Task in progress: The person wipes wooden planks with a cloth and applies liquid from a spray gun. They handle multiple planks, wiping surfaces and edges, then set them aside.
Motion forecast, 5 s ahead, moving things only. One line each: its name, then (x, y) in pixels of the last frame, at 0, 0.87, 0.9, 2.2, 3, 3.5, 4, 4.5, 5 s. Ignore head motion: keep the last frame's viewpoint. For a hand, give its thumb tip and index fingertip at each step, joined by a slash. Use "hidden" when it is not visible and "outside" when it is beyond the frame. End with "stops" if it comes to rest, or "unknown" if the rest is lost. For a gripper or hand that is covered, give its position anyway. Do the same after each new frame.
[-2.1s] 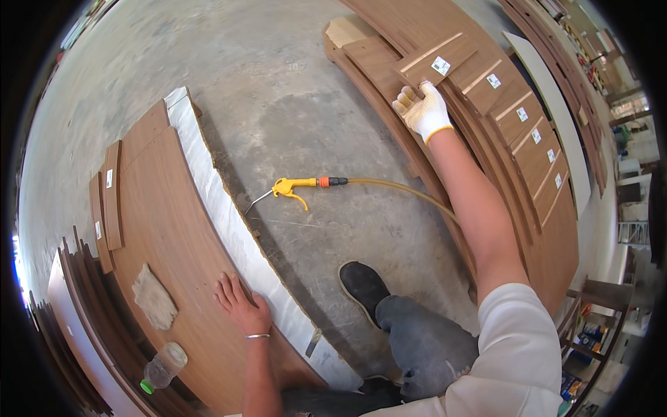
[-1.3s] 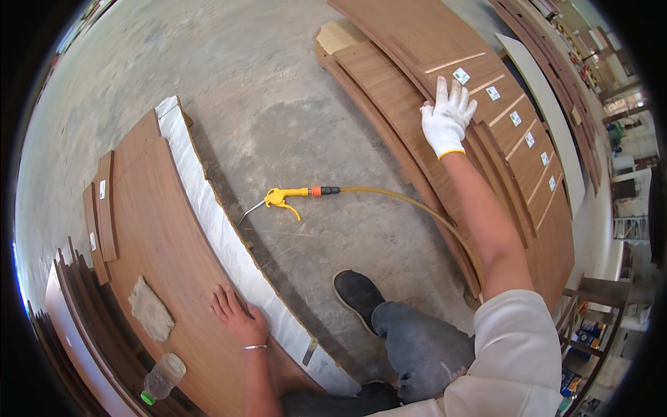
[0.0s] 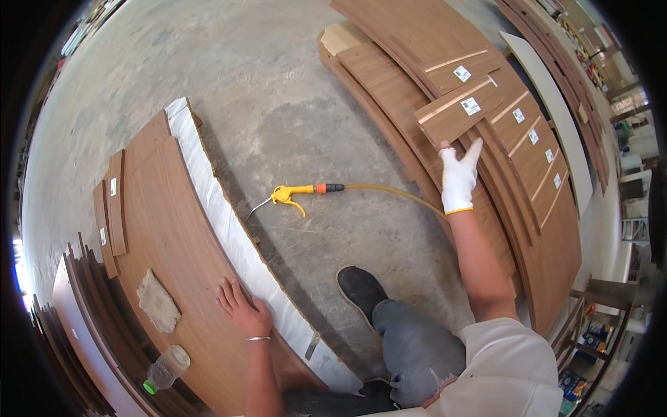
short grooved wooden plank with label: (461, 108) (292, 254) (292, 258) (297, 256) (296, 267) (273, 305) (303, 253) (274, 303) (413, 164)
left hand: (252, 300)/(233, 279) (309, 290)/(317, 290) (306, 291)/(317, 295) (330, 361)/(327, 334) (315, 317)/(325, 324) (204, 249)/(225, 263) (366, 337)/(362, 324) (314, 303)/(299, 269) (275, 323)/(250, 308)
right hand: (441, 142)/(477, 142) (337, 280)/(326, 262) (336, 283)/(325, 265) (341, 292)/(324, 270) (344, 300)/(332, 281) (354, 324)/(337, 308) (352, 287)/(342, 268) (356, 327)/(335, 307) (433, 174)/(421, 161)

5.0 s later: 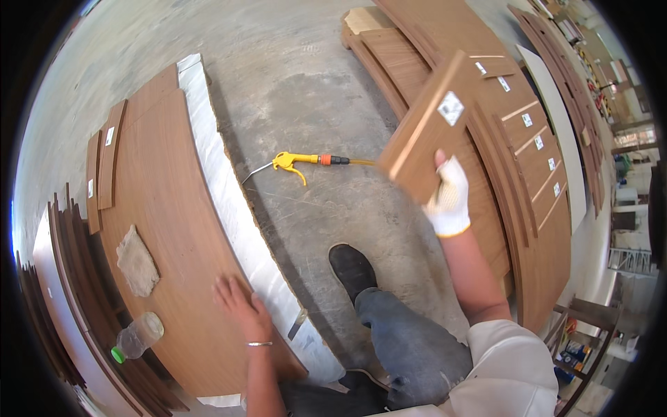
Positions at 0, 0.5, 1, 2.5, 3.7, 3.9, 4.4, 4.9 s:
short grooved wooden plank with label: (430, 125) (482, 98) (489, 96) (510, 90) (503, 100) stops
yellow air spray gun with hose: (289, 161) (289, 161) (289, 161) (289, 161) (316, 150) (337, 127) (314, 289) (273, 220)
right hand: (441, 152)/(428, 140) (484, 105)/(478, 102) (468, 111)/(460, 106) (469, 74)/(487, 72) (328, 146)/(325, 142) (359, 134)/(343, 136) (333, 289)/(325, 291) (290, 219)/(284, 216)

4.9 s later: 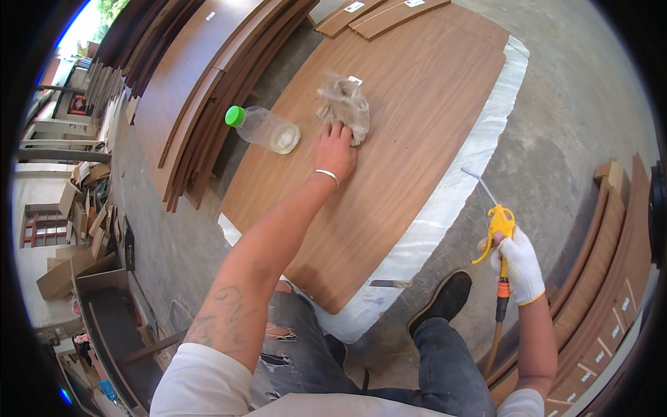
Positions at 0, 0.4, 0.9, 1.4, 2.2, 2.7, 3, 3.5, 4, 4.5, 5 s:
yellow air spray gun with hose: (501, 225) (443, 275) (466, 215) (465, 190) (367, 180) (316, 215) (365, 220) (450, 250) (559, 163) (521, 139) (506, 166)
beige wiping cloth: (344, 106) (372, 124) (351, 190) (328, 181) (331, 200) (343, 192) (341, 189) (348, 180) (349, 181) (353, 189) (353, 189)
left hand: (350, 146)/(348, 132) (360, 146)/(359, 140) (372, 205)/(365, 188) (347, 192)/(344, 174) (373, 219)/(366, 204) (382, 222)/(376, 200) (368, 225)/(370, 208) (371, 211)/(376, 194) (378, 211)/(377, 191) (380, 102)/(377, 99) (362, 30)/(348, 19)
right hand: (499, 234)/(493, 226) (441, 288)/(432, 274) (460, 227)/(454, 216) (462, 203)/(457, 196) (375, 191)/(378, 184) (323, 227)/(333, 213) (375, 237)/(368, 226) (451, 266)/(450, 249) (553, 169)/(550, 163) (521, 149)/(507, 134) (509, 182)/(492, 172)

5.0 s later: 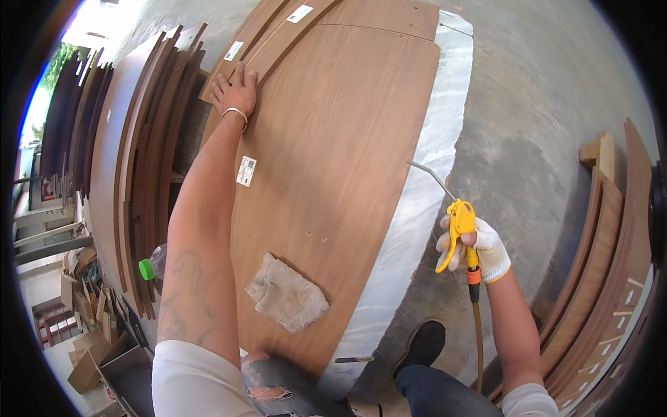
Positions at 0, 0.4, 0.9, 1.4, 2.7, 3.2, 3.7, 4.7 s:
yellow air spray gun with hose: (461, 220) (458, 210) (479, 173) (428, 151) (325, 195) (316, 184) (322, 182) (340, 169)
short grooved wooden plank with label: (239, 47) (250, 81) (323, 174) (309, 175) (283, 181) (285, 178) (291, 175) (293, 173)
short grooved wooden plank with label: (283, 36) (314, 71) (423, 182) (431, 203) (439, 202) (440, 203) (437, 208) (438, 210)
left hand: (256, 71)/(240, 61) (316, 125)/(284, 106) (410, 255)/(383, 218) (394, 239)/(378, 208) (386, 237)/(367, 198) (393, 240)/(376, 200) (396, 239)/(382, 199) (398, 236)/(386, 203)
right hand: (467, 235)/(446, 218) (463, 229)/(443, 210) (477, 191)/(486, 177) (428, 173)/(431, 156) (335, 215)/(348, 199) (325, 204)/(338, 186) (330, 201)/(341, 183) (347, 193)/(361, 176)

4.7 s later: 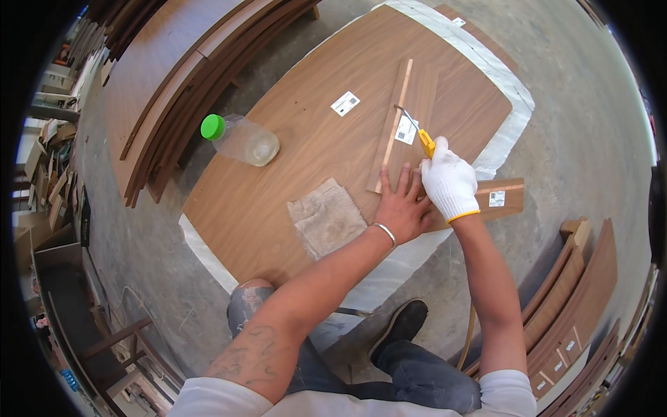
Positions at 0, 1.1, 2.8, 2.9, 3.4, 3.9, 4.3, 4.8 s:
yellow air spray gun with hose: (427, 144) (472, 174) (465, 164) (461, 165) (471, 163) stops
short grooved wooden plank with label: (484, 200) (482, 228) stops
left hand: (432, 215)/(431, 187) (399, 128)/(399, 112) (392, 127)/(387, 116) (394, 125)/(389, 113) (395, 126)/(395, 117) (393, 129)/(392, 121) stops
right hand: (424, 163)/(438, 156) (473, 177)/(462, 171) (467, 171)/(455, 163) (462, 173)/(451, 166) (475, 167)/(459, 166) stops

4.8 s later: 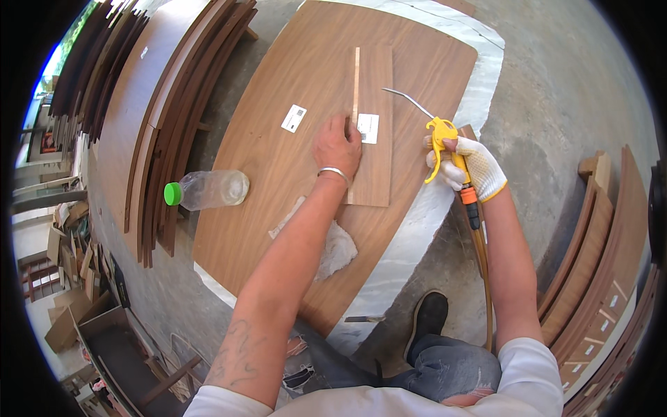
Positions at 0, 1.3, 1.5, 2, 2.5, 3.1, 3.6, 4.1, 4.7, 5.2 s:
yellow air spray gun with hose: (443, 133) (440, 135) (440, 135) (440, 135) (438, 137) (428, 145) (420, 155) (422, 152) (432, 137) (434, 136)
left hand: (351, 125)/(348, 117) (352, 127)/(354, 119) (353, 126)/(353, 118) (350, 127)/(346, 113) (340, 131)/(340, 112) (332, 129)/(328, 112) (326, 120)/(328, 111) (336, 137)/(335, 114) (349, 143)/(344, 115) (351, 85)/(341, 70)
right hand: (448, 140)/(430, 143) (445, 138)/(429, 140) (445, 136)/(429, 140) (444, 137)/(429, 140) (440, 142)/(427, 145) (425, 153)/(423, 157) (421, 170)/(420, 173) (424, 166)/(416, 164) (429, 145)/(421, 144) (430, 143)/(422, 143)

